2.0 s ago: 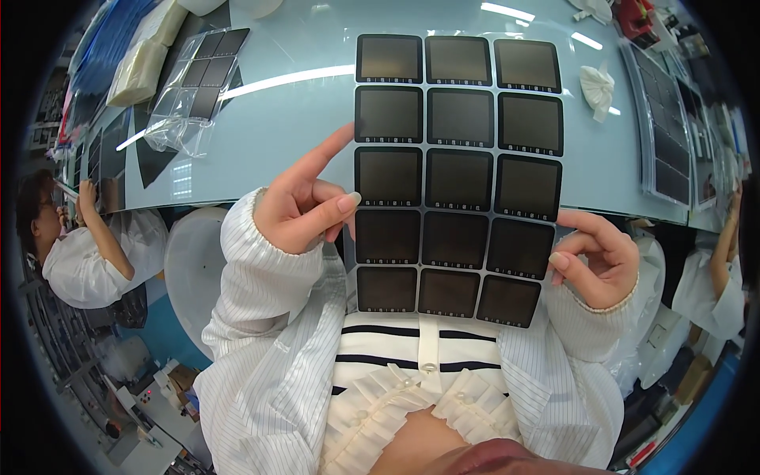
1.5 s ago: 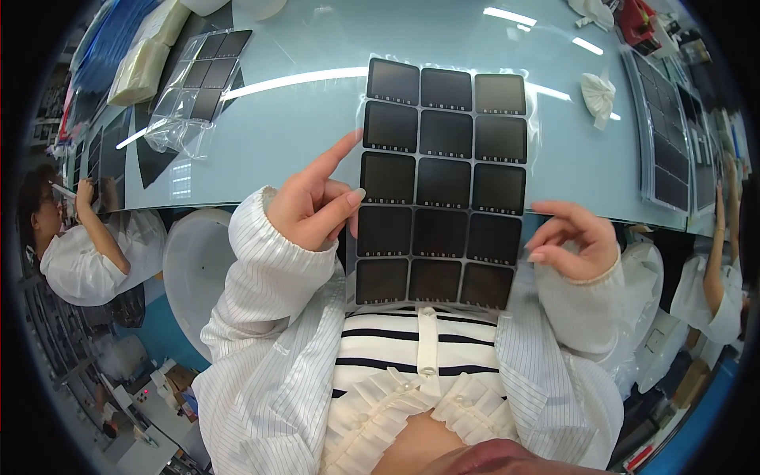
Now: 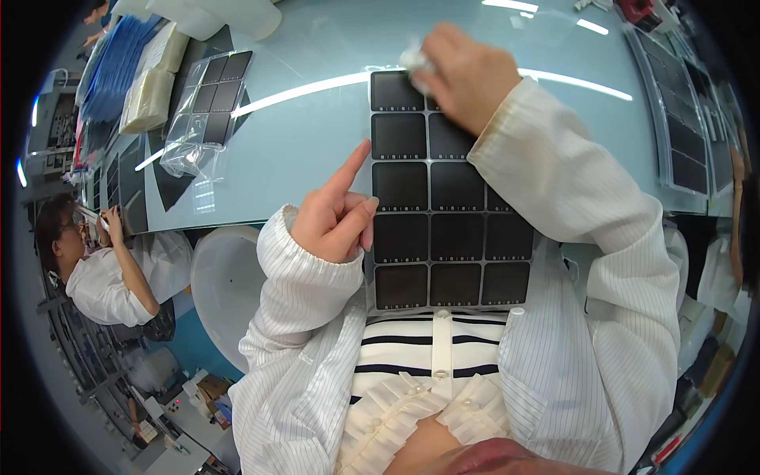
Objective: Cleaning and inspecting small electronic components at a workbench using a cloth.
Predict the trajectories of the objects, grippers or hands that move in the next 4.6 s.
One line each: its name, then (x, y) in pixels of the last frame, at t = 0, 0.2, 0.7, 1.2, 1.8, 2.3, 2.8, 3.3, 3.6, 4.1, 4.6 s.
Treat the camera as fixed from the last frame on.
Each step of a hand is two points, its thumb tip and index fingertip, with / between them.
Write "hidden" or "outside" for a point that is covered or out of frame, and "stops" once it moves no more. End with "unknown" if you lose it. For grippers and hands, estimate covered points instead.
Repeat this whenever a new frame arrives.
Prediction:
clear sheet of fifteen dark panels: (456, 186) (456, 183) (453, 181) (454, 173) (696, 136) (674, 112) (677, 106) stops
crumpled white cloth: (416, 62) (445, 39) (596, 53) stops
left hand: (363, 207)/(360, 151) (364, 204)/(363, 151) (366, 204)/(362, 149) (361, 206)/(363, 152) (368, 183)/(389, 159) (377, 161)/(396, 144) (379, 163)/(399, 141) (383, 159)/(403, 136) (386, 155)/(407, 135) (384, 152)/(404, 131) (332, 137)/(377, 110)
right hand: (410, 93)/(423, 74) (445, 52)/(458, 40) (618, 186)/(618, 170) (495, 287)/(494, 262) (706, 205)/(707, 208) (701, 175)/(699, 184) (716, 162)/(729, 167) unknown

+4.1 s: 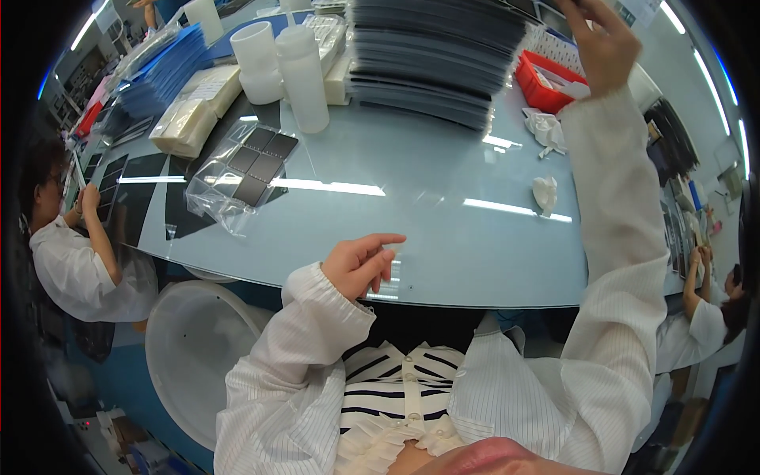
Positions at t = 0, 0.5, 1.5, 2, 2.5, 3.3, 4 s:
clear sheet of dark panels: (511, 6) (422, 247) (475, 280) (477, 291) (450, 300) (448, 281) (430, 280)
single small dark panel: hidden (347, 192) (433, 240) (425, 270) (400, 268) (398, 242) (244, 201)
left hand: (388, 252)/(402, 240) (368, 231)/(394, 221) (392, 280)/(395, 275) (390, 269)/(398, 282) (379, 226)/(404, 254) (431, 293)/(414, 198) (259, 184)/(257, 151)
right hand: (555, 1)/outside (420, 358)/(423, 338) (547, 274)/(541, 275) (554, 281)/(546, 274) (517, 276)/(508, 272) (526, 278)/(521, 271) (508, 273)/(508, 277)

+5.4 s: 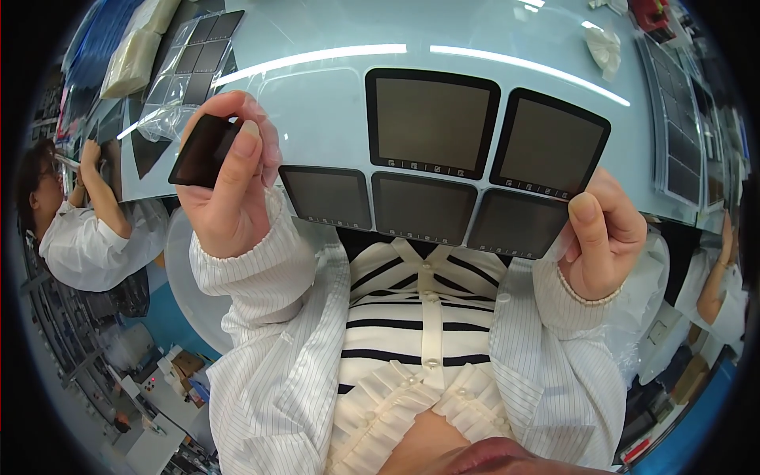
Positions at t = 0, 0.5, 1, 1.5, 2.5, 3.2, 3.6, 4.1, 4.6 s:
clear sheet of dark panels: (427, 196) (469, 158) (461, 162) (480, 170) (534, 140) (486, 118) (464, 107) (463, 66) (462, 64)
single small dark panel: (207, 151) (253, 137) (255, 153) (264, 169) (297, 177) (260, 176) (240, 175) (232, 168) (235, 170)
left hand: (242, 143)/(240, 89) (267, 135)/(282, 79) (306, 153)/(301, 107) (322, 164)/(309, 86) (358, 191)/(346, 91) (314, 166)/(304, 94) (284, 159)/(277, 93) (268, 170)/(265, 90) (282, 161)/(271, 96)
right hand: (573, 196)/(565, 207) (649, 154)/(640, 128) (640, 136)/(634, 107) (646, 138)/(641, 106) (683, 99)/(665, 66) (681, 89)/(665, 47) (671, 83)/(652, 35) unknown

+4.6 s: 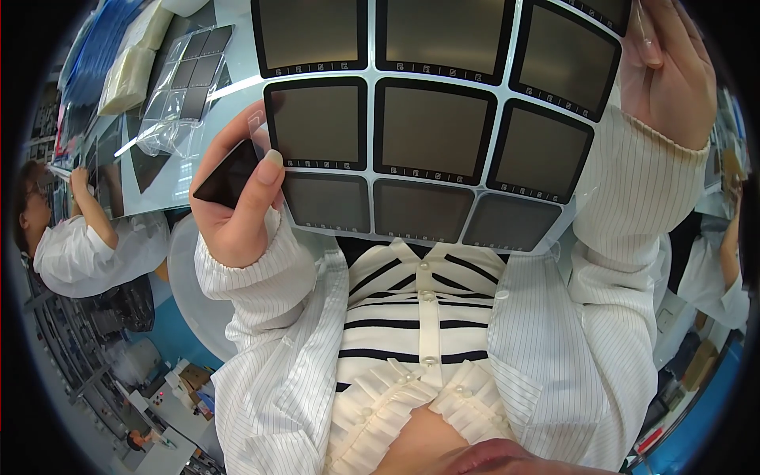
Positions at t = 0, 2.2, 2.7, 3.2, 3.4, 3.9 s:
clear sheet of dark panels: (442, 59) (469, 56) (443, 55) (449, 50) (431, 71) (447, 65)
single small dark panel: (228, 176) (220, 173) (268, 177) (272, 178) (283, 179) (158, 237)
left hand: (272, 164)/(259, 103) (270, 164)/(261, 95) (299, 173)/(314, 130) (310, 177)/(318, 125) (313, 179)/(306, 123) (134, 259)/(140, 223)

